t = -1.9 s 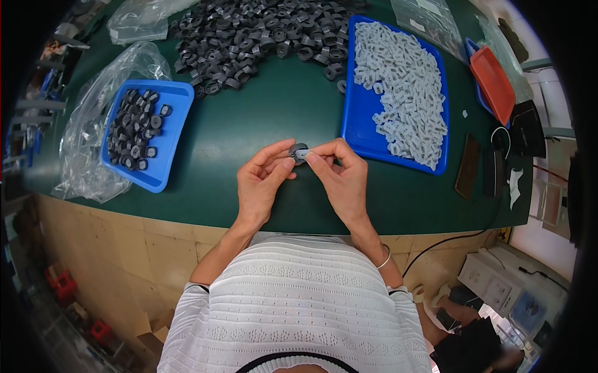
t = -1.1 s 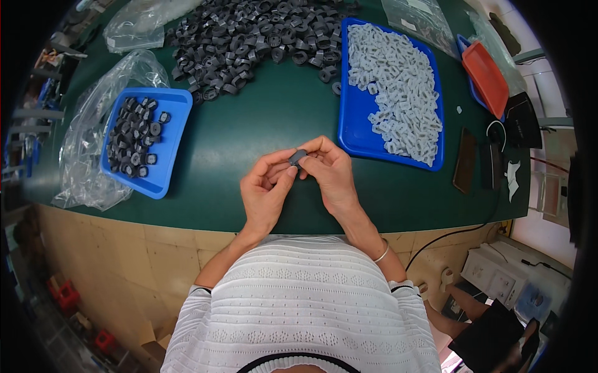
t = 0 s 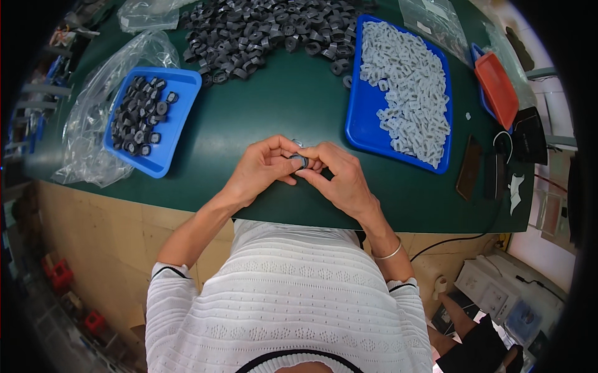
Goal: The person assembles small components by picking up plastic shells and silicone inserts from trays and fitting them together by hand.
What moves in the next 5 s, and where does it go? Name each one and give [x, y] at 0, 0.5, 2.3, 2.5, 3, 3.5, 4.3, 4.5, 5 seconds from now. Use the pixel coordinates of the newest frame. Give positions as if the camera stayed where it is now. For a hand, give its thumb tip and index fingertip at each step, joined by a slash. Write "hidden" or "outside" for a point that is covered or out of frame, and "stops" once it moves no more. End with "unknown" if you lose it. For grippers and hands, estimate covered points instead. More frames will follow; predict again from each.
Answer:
dark gray plastic shell: [300, 162] [304, 160] [299, 152] [300, 155] [274, 181] hidden hidden hidden hidden
dark gray plastic shell: [297, 144] [297, 144] [297, 144] [297, 144] [297, 144] [310, 152] [315, 152] [317, 150] [310, 146]
dark gray plastic shell: hidden hidden hidden hidden [275, 149] [286, 131] [291, 105] stops
light gray silicone insert: hidden hidden hidden hidden hidden hidden [365, 127] [324, 154] [320, 152]
left hand: [299, 163]/[300, 156] [302, 157]/[305, 152] [292, 143]/[294, 152] [295, 147]/[293, 159] [274, 167]/[272, 172] [291, 141]/[289, 125] [308, 163]/[312, 143] [311, 163]/[310, 147] [303, 150]/[309, 135]
right hand: [303, 174]/[302, 157] [304, 171]/[306, 155] [301, 163]/[300, 147] [298, 162]/[298, 153] [297, 180]/[294, 162] [311, 164]/[316, 147] [368, 132]/[369, 125] [329, 156]/[325, 148] [323, 155]/[324, 148]

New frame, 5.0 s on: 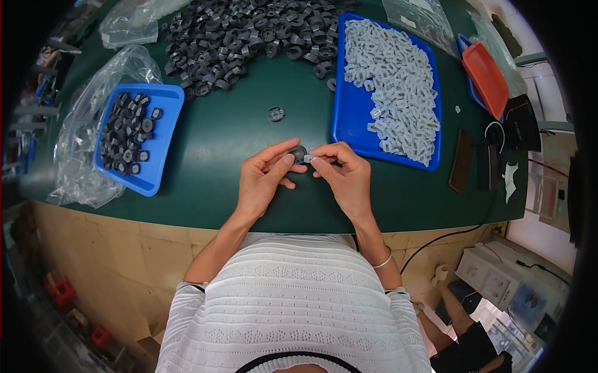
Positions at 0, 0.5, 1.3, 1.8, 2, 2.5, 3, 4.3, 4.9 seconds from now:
dark gray plastic shell: [298, 154] [301, 156] [300, 149] [295, 153] [298, 164] [298, 176] [298, 177] [263, 147] hidden
light gray silicone insert: [308, 159] [303, 157] [299, 156] [296, 156] [299, 161] [297, 173] [297, 173] hidden hidden
left hand: [292, 158]/[297, 141] [292, 160]/[297, 143] [293, 159]/[292, 140] [285, 158]/[283, 141] [289, 163]/[290, 145] [299, 179]/[304, 165] [298, 177]/[302, 166] [252, 137]/[265, 147] [281, 125]/[273, 106]
right hand: [312, 162]/[312, 154] [309, 161]/[315, 158] [303, 152]/[308, 145] [298, 162]/[297, 143] [301, 174]/[298, 150] [297, 189]/[294, 167] [296, 187]/[293, 168] [334, 130]/[333, 113] [362, 102]/[363, 92]

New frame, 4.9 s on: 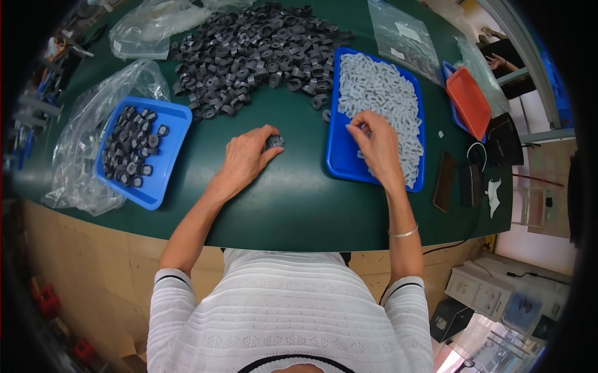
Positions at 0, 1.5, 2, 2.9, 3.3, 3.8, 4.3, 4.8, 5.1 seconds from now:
dark gray plastic shell: [275, 142] [284, 172] [290, 176] [300, 166] [300, 167] [298, 168] [298, 172] [296, 188] [296, 189]
light gray silicone insert: hidden [307, 177] [297, 178] [301, 167] [298, 169] [298, 170] [298, 172] [294, 187] [295, 187]
left hand: [280, 151]/[273, 133] [278, 163]/[286, 162] [281, 172]/[286, 165] [289, 169]/[294, 157] [291, 171]/[295, 157] [292, 174]/[294, 160] [289, 172]/[290, 158] [298, 189]/[295, 182] [296, 187]/[292, 182]
right hand: [354, 132]/[356, 122] [306, 182]/[310, 173] [301, 180]/[305, 173] [307, 169]/[310, 166] [303, 170]/[306, 168] [299, 170]/[302, 161] [298, 184]/[298, 163] [297, 199]/[293, 180] [295, 199]/[292, 180]

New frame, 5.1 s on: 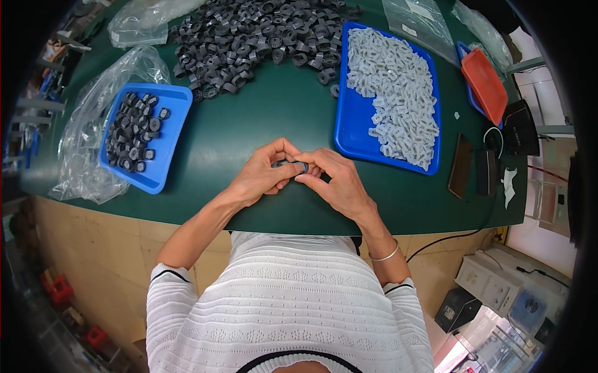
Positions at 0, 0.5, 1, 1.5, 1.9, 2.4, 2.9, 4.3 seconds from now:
light gray silicone insert: hidden hidden hidden hidden hidden hidden [357, 98] [313, 154]
left hand: [302, 166]/[298, 161] [303, 165]/[301, 164] [293, 155]/[295, 164] [285, 161]/[289, 166] [132, 133]/[122, 125] [296, 93]/[303, 79] [300, 119]/[303, 110] [298, 148]/[304, 138]
right hand: [301, 179]/[297, 159] [301, 177]/[303, 165] [305, 159]/[306, 157] [296, 170]/[295, 156] [341, 143]/[339, 134] [369, 100]/[367, 94] [363, 105]/[362, 95] [318, 155]/[319, 148]

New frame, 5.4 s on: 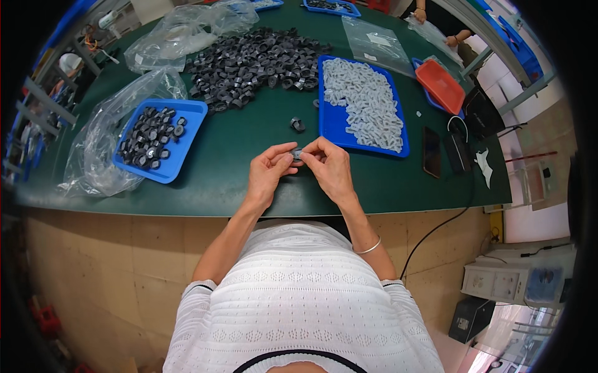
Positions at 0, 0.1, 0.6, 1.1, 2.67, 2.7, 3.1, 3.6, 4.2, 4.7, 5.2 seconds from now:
dark gray plastic shell: [297, 155] [298, 154] [298, 154] [299, 157] [301, 164] [302, 164] [302, 154] [303, 154] hidden hidden [241, 146]
dark gray plastic shell: [299, 128] [299, 128] [299, 128] [299, 128] [299, 128] [299, 128] [299, 128] [299, 128] [297, 127] [272, 138] [259, 134]
dark gray plastic shell: [294, 122] [294, 122] [294, 122] [294, 122] [294, 122] [294, 122] [294, 122] [294, 122] [287, 131] [281, 138] [269, 136]
left hand: [291, 156]/[294, 144] [292, 156]/[295, 146] [296, 158]/[296, 146] [298, 164]/[296, 151] [300, 162]/[303, 156] [300, 161]/[303, 155] [297, 157]/[300, 154] [301, 159]/[300, 157] [292, 136]/[298, 120] [279, 149]/[276, 134] [262, 141]/[262, 134]
right hand: [304, 155]/[308, 154] [306, 155]/[310, 155] [304, 157]/[308, 155] [302, 157]/[302, 152] [302, 173]/[297, 157] [302, 173]/[298, 157] [305, 162]/[302, 158] [303, 159]/[304, 151] [320, 106]/[320, 97] [303, 133]/[304, 128] [314, 133]/[309, 123]

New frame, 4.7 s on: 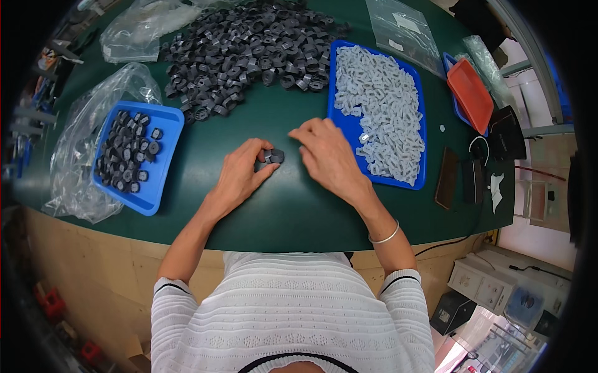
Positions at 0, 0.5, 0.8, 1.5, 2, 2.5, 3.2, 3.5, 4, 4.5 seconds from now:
dark gray plastic shell: hidden [228, 167] [230, 190] [253, 195] [262, 188] [270, 187] [253, 196] [267, 193] stops
dark gray plastic shell: [264, 157] [248, 156] [250, 177] [271, 192] [281, 182] [293, 186] [278, 194] [290, 190] [295, 189] [294, 178]
dark gray plastic shell: [277, 156] [261, 158] stops
light gray silicone insert: hidden hidden hidden [253, 195] [262, 187] [258, 191] [253, 197] [267, 194] stops
light gray silicone insert: hidden hidden hidden hidden [342, 135] [301, 180] [304, 184] [299, 182] stops
left hand: [274, 167]/[270, 148] [252, 163]/[253, 149] [252, 185]/[254, 167] [276, 197]/[274, 181] [279, 190]/[285, 171] [292, 187]/[293, 172] [273, 195]/[274, 190] [287, 188]/[291, 181] [290, 186]/[294, 181] [287, 184]/[289, 167]
right hand: [304, 149]/[306, 143] [317, 153]/[312, 141] [314, 148]/[302, 134] [373, 121]/[370, 113] [346, 142]/[348, 140] [305, 187]/[303, 179] [309, 189]/[302, 180] [301, 188]/[299, 178] [307, 183]/[307, 179] [300, 183]/[305, 184]

